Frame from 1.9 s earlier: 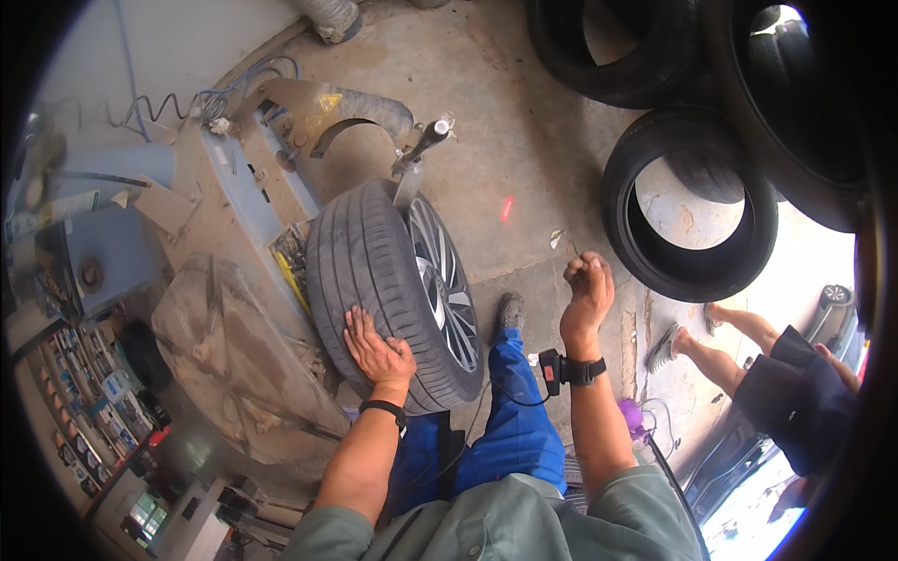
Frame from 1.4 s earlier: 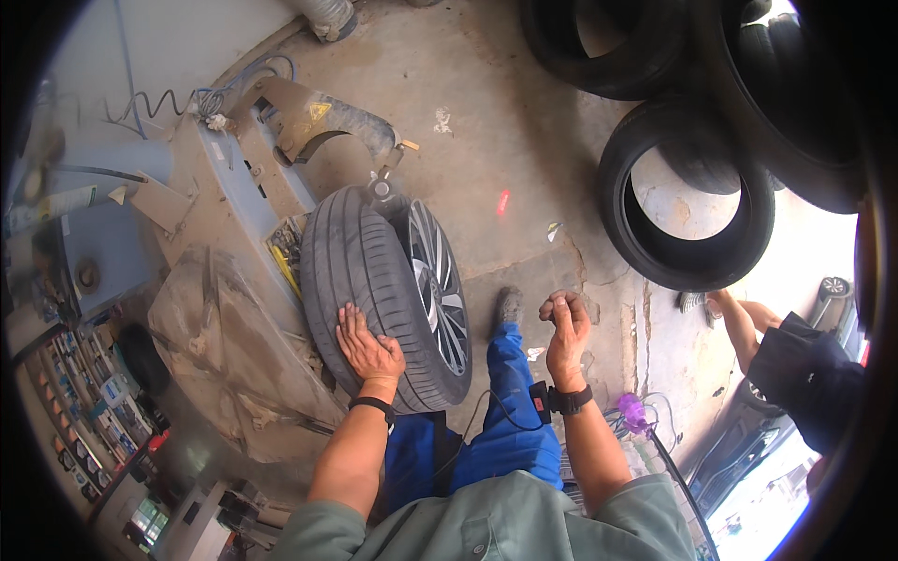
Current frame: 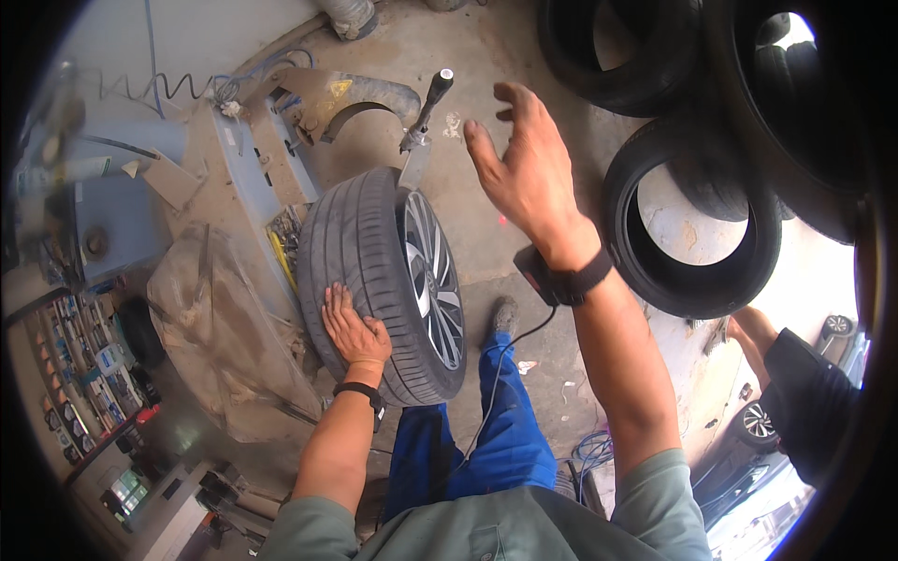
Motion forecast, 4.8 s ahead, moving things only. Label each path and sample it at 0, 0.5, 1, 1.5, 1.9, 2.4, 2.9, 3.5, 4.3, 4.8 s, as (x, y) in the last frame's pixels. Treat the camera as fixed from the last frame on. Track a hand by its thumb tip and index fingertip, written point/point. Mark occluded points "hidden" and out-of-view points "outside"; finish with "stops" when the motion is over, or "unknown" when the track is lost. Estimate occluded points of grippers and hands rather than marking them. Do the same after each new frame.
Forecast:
car tire on alloy wheel: (379, 286) (378, 281) (376, 272) (385, 261) (381, 271) (374, 278) (382, 288) (403, 285) (393, 279) (384, 259)
bead breaker arm with blade and lever handle: (417, 137) (422, 128) (453, 122) (467, 82) (462, 87) (459, 95) stops
left hand: (367, 316)/(346, 287) (377, 315)/(355, 283) (379, 310)/(356, 278) (376, 319)/(354, 291) (377, 321)/(356, 293) (379, 322)/(356, 293) (363, 342)/(342, 321) (374, 379)/(386, 371) (335, 321)/(315, 321) (357, 291)/(344, 261)
right hand: (474, 126)/(503, 92) (481, 88)/(482, 79) (579, 112)/(586, 109) (587, 44)/(582, 41) (585, 54)/(581, 49) (557, 181)/(561, 171) (473, 343)/(477, 341) (473, 333)/(469, 337) (466, 346)/(466, 335) (543, 160)/(552, 155)

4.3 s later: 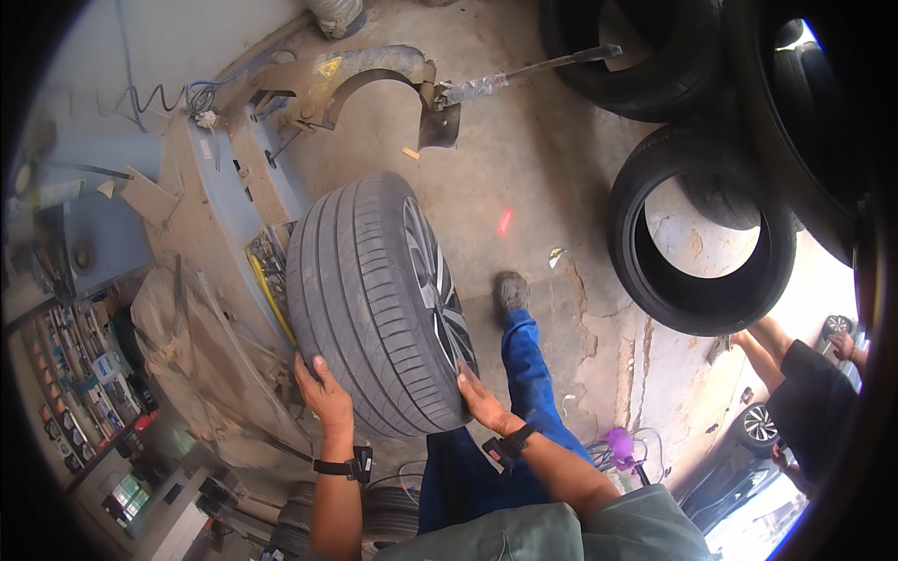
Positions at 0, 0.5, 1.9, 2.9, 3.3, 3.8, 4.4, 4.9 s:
car tire on alloy wheel: (379, 304) (366, 290) (360, 300) (358, 294) stops
bead breaker arm with blade and lever handle: (453, 93) (453, 93) (402, 136) stops
left hand: (318, 355)/(298, 351) (337, 327)/(321, 294) (348, 330)/(329, 299) stops
right hand: (460, 374)/(459, 359) (544, 174)/(554, 165) (409, 44)/(418, 55) (413, 42)/(408, 73) (427, 45)/(424, 77) (428, 45)/(427, 73) (428, 46)/(425, 72) (420, 51)/(412, 72)

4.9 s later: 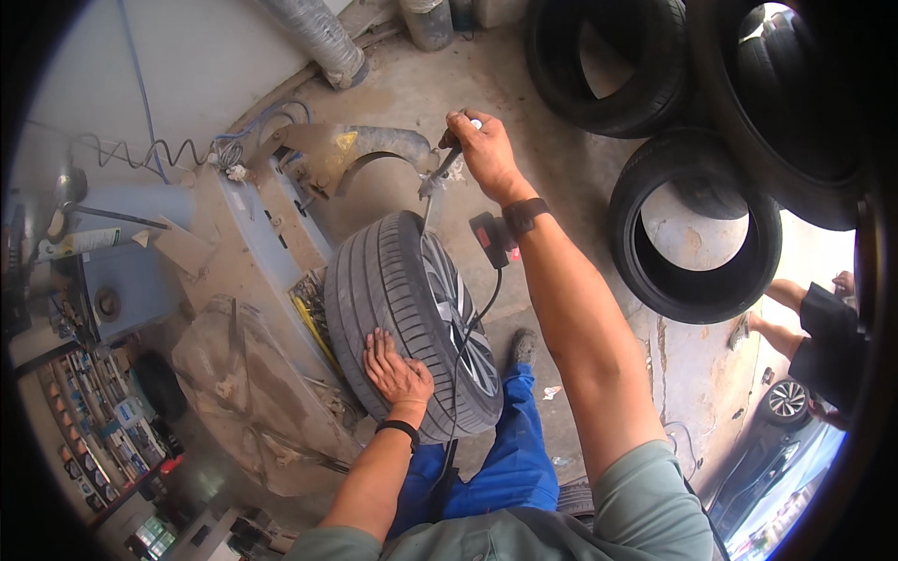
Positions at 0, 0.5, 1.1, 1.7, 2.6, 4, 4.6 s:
bead breaker arm with blade and lever handle: (432, 184) (432, 185) (425, 226) (425, 226) (425, 226) (422, 203) (420, 195)
right hand: (451, 115)/(443, 133) (450, 113)/(445, 132) (562, 302)/(559, 292) (509, 428)/(510, 425) (562, 395)/(560, 394) (467, 158)/(475, 160) (473, 150)/(482, 154)

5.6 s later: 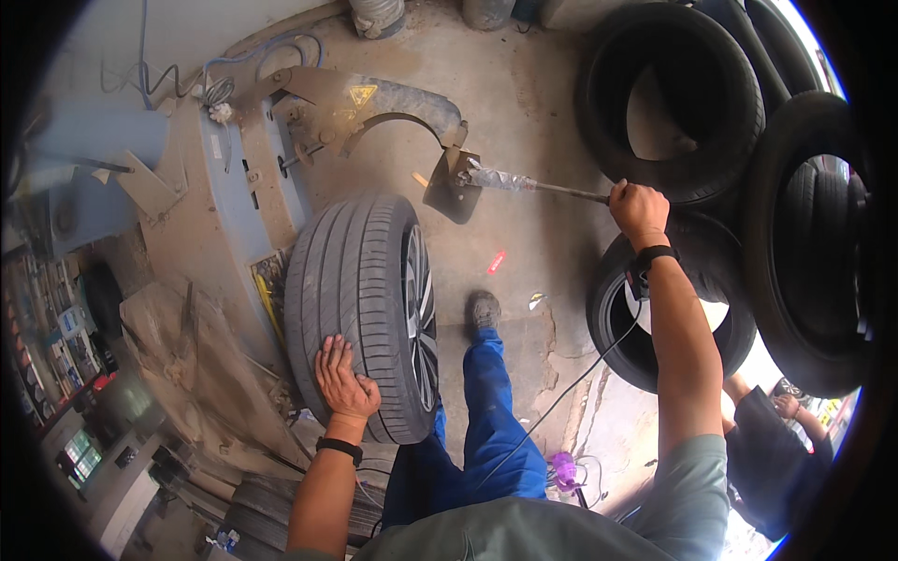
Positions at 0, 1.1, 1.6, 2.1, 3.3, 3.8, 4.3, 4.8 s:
car tire on alloy wheel: (361, 316) (364, 320) (363, 329) (365, 328) (357, 345) (401, 315) (397, 344) (375, 332)
bead breaker arm with blade and lever handle: (477, 175) (487, 163) (475, 182) (497, 142) (491, 155) stops
left hand: (359, 374)/(346, 342) (365, 380)/(352, 349) (370, 386)/(359, 356) (370, 395)/(358, 369) (357, 388)/(344, 365) (347, 411)/(354, 404) (344, 426)/(355, 413) (332, 374)/(297, 355)
right hand: (623, 180)/(629, 199) (625, 164)/(636, 181) (613, 186)/(620, 201) (636, 125)/(645, 135) (440, 366)/(446, 360) (451, 360)/(447, 360) (452, 403)/(448, 396) (426, 385)/(426, 379)

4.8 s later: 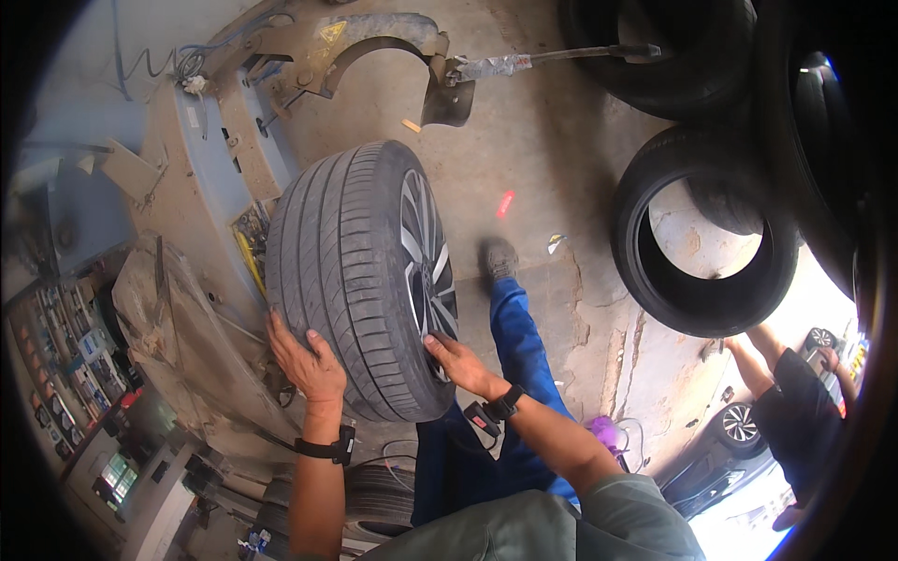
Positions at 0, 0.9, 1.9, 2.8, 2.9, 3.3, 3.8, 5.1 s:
car tire on alloy wheel: (362, 278) (364, 245) (345, 275) (351, 273) (352, 273) (348, 274) hidden (349, 298)
bead breaker arm with blade and lever handle: (470, 69) (450, 91) (417, 103) (418, 104) (420, 104) (416, 106) (415, 105) (394, 135)
left hand: (312, 328)/(273, 311) (329, 308)/(306, 265) (340, 341)/(311, 307) (344, 343)/(315, 311) stops
right hand: (428, 338)/(431, 334) (605, 22)/(581, 34) outside/(465, 10) outside/(456, 12) outside/(456, 11) outside/(445, 9) outside/(441, 10) (491, 370)/(491, 368)

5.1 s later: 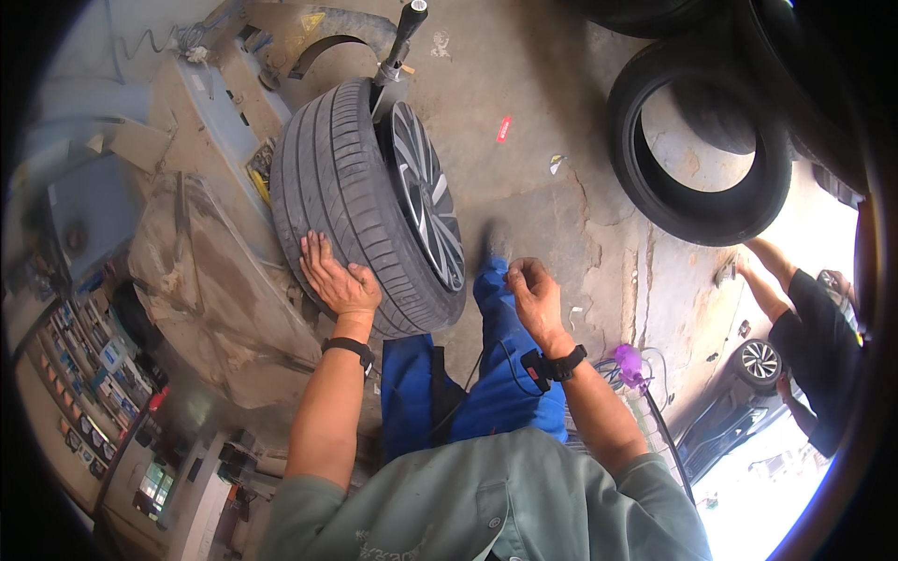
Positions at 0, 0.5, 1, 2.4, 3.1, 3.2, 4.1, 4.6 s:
car tire on alloy wheel: (366, 208) (385, 206) (369, 205) (353, 193) (360, 163) (367, 160) (359, 181) (372, 207)
bead breaker arm with blade and lever handle: (389, 70) (389, 70) (389, 70) (394, 55) (453, 11) outside (440, 5) (420, 3)
left hand: (351, 262)/(322, 233) (354, 251)/(325, 220) (353, 255)/(325, 226) (370, 274)/(338, 244) (351, 246)/(324, 216) (355, 252)/(328, 220) (372, 265)/(345, 239) (405, 296)/(376, 273)
right hand: (512, 269)/(511, 268) (553, 318)/(549, 318) (495, 26)/(517, 0) (449, 9)/(461, 17) outside outside outside (497, 64)/(499, 49)

